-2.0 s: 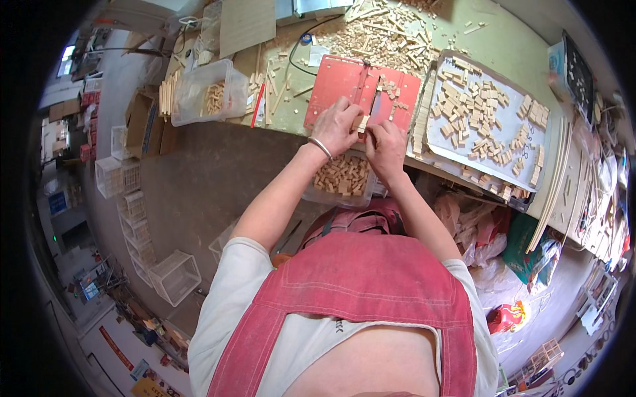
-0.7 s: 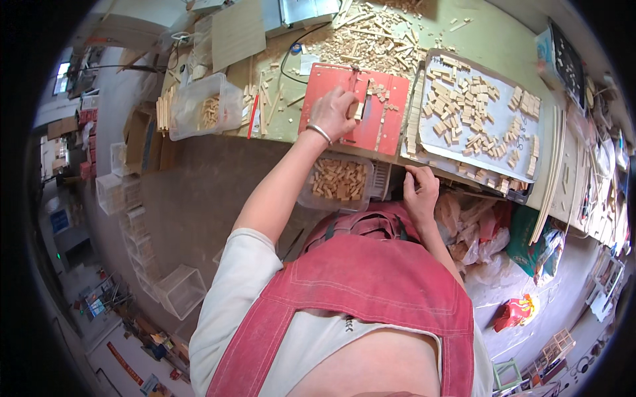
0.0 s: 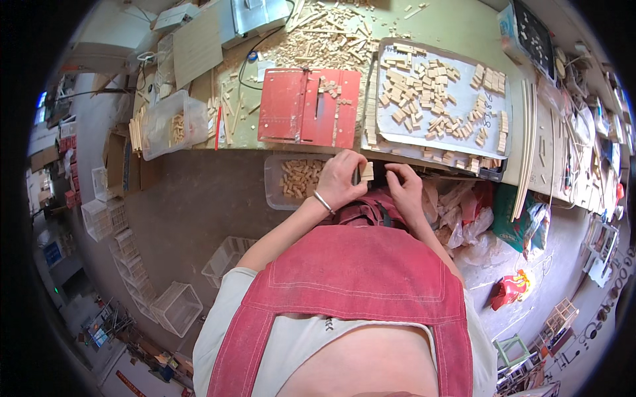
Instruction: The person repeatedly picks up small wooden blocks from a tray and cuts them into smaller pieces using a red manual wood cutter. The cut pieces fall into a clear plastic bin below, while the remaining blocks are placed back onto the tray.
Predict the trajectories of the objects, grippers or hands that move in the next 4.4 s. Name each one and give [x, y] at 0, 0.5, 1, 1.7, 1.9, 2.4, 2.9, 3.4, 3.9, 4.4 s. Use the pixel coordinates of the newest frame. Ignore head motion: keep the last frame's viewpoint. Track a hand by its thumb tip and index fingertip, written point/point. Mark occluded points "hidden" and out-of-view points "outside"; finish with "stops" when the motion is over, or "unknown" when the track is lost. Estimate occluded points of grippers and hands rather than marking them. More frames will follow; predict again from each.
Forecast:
row of small wooden blocks: [367, 172] [384, 133] [390, 120] [392, 126] [388, 127] stops
row of small wooden blocks: hidden hidden hidden hidden hidden [303, 132] [308, 130] [310, 128] [315, 100] [315, 114]
left hand: [362, 177]/[361, 162] [379, 133]/[382, 123] [385, 119]/[393, 113] [396, 129]/[393, 119] [391, 138]/[386, 128] [301, 133]/[299, 124] [305, 134]/[303, 121] [306, 129]/[303, 121] [309, 105]/[307, 96] [311, 123]/[307, 108]
right hand: [388, 172]/[387, 166] [437, 168]/[434, 165] [455, 155]/[452, 152] [439, 155]/[436, 153] [435, 150]/[432, 147] [348, 162]/[345, 143] [311, 161]/[322, 125] [308, 173]/[330, 130] [353, 182]/[372, 151] [357, 184]/[366, 160]

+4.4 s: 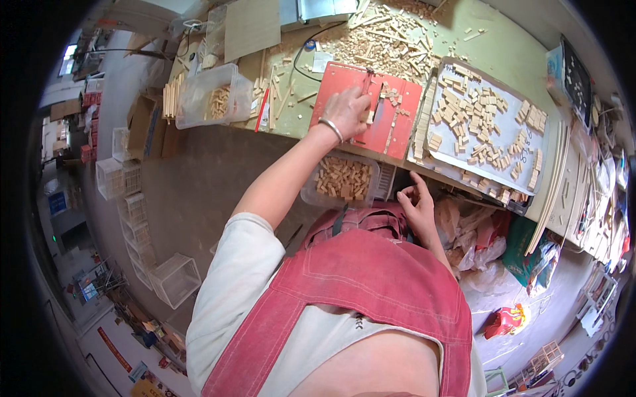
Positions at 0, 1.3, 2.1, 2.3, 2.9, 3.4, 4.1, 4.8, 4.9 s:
left hand: [363, 125]/[363, 109] [326, 201]/[324, 178] [352, 215]/[345, 196] [355, 216]/[348, 198] [359, 220]/[350, 202] [356, 220]/[347, 203] [357, 211]/[351, 194] [349, 221]/[342, 207] [348, 219]/[341, 204]
right hand: [398, 194]/[409, 172] [446, 153]/[448, 152] [446, 129]/[453, 129] [452, 133]/[457, 132] [443, 127]/[447, 122] [471, 149]/[473, 147] [483, 153]/[486, 146] [461, 133]/[472, 111] [470, 131]/[482, 111]

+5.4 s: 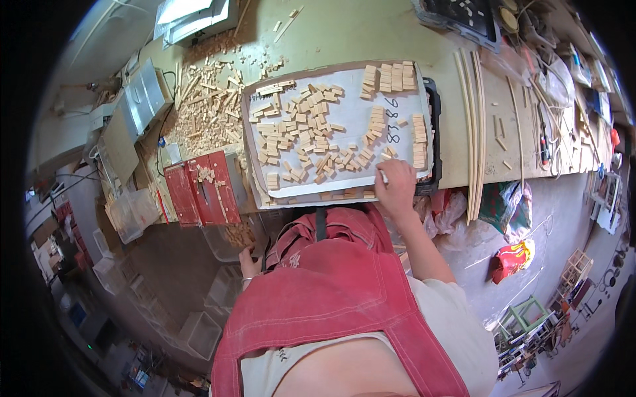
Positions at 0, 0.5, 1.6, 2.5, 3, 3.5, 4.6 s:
row of small wooden blocks: hidden hidden hidden hidden hidden [374, 167] [342, 178]
left hand: [261, 256]/[251, 246] [263, 260]/[254, 252] [286, 190]/[288, 189] [284, 211]/[283, 207] [284, 219]/[283, 214] stops
right hand: [378, 172]/[378, 165] [431, 164]/[441, 160] [419, 172]/[427, 160] [373, 163]/[377, 148] [376, 163]/[382, 160] [366, 170]/[374, 166] [336, 188]/[345, 171]

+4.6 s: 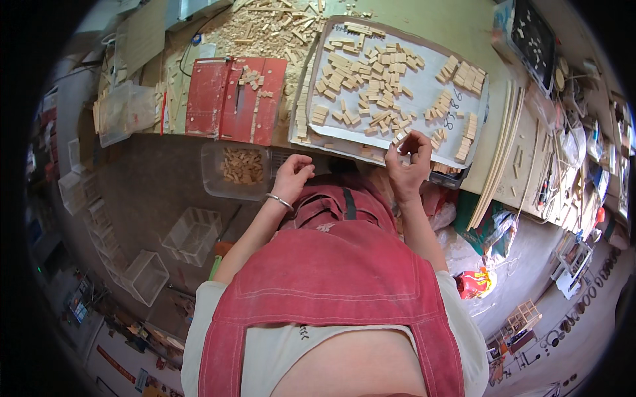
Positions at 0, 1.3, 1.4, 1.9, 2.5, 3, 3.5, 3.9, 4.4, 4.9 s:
row of small wooden blocks: [400, 138] [242, 119] [241, 118] [241, 119] [245, 99] [250, 77] [236, 138] hidden hidden hidden
left hand: [310, 166]/[309, 161] [239, 125]/[237, 109] [238, 125]/[236, 109] [240, 126]/[236, 111] [238, 106]/[240, 91] [245, 86]/[247, 69] [233, 145]/[232, 129] [234, 186]/[228, 169] [249, 221]/[242, 216] [262, 231]/[255, 226]
right hand: [390, 146]/[407, 133] [245, 124]/[248, 118] [246, 125]/[248, 117] [245, 134]/[245, 128] [274, 161]/[273, 151] [305, 186]/[306, 180] [323, 183]/[324, 177] [378, 172]/[379, 166] [399, 120]/[401, 115] [384, 108]/[388, 101]

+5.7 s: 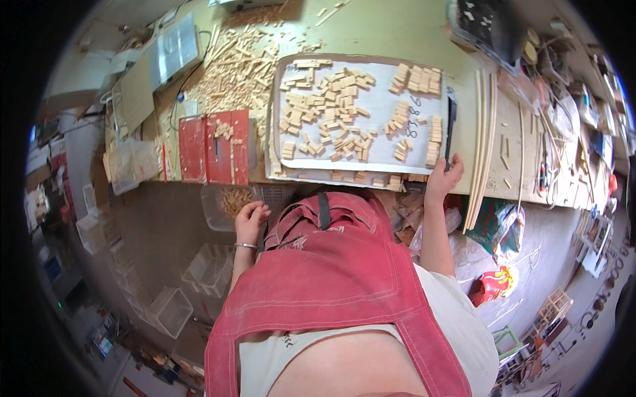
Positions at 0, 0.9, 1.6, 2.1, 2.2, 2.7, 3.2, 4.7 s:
white paper-lined tray of wooden blocks: [360, 114] [361, 116] [367, 49] [365, 31] [366, 25] [358, 24] stops
left hand: [258, 209]/[260, 205] [291, 166]/[293, 164] [287, 93]/[288, 93] [290, 63]/[295, 62] [296, 56]/[299, 55] [311, 174]/[314, 167] [301, 192]/[303, 185] [304, 198]/[305, 191]
right hand: [439, 158]/[450, 152] [433, 169]/[433, 158] [438, 104]/[435, 98] [436, 76]/[433, 72] [435, 75]/[433, 70] [437, 83]/[437, 82] [398, 115]/[397, 107] [402, 113]/[404, 111]

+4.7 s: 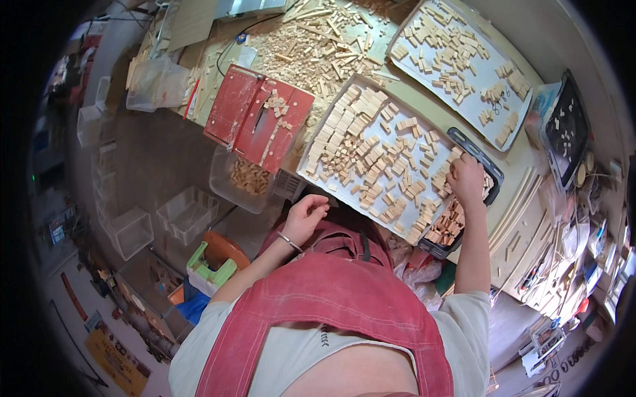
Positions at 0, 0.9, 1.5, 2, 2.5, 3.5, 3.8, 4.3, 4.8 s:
row of small wooden blocks: [450, 173] [362, 191] [257, 140] [260, 137] [259, 136] [277, 106] [251, 151] [246, 190] hidden
left hand: [323, 207]/[326, 201] [300, 193]/[304, 184] [251, 152]/[247, 134] [256, 140]/[254, 128] [255, 139]/[255, 128] [270, 112]/[273, 99] [249, 157]/[247, 144] [245, 187]/[246, 179] [257, 170]/[259, 165]
right hand: [451, 174]/[454, 172] [353, 189]/[360, 178] [264, 148]/[268, 137] [264, 142]/[267, 140] [264, 152]/[267, 145] [319, 231]/[322, 224] [285, 202]/[290, 194] [247, 192]/[249, 194] [359, 215]/[364, 213]

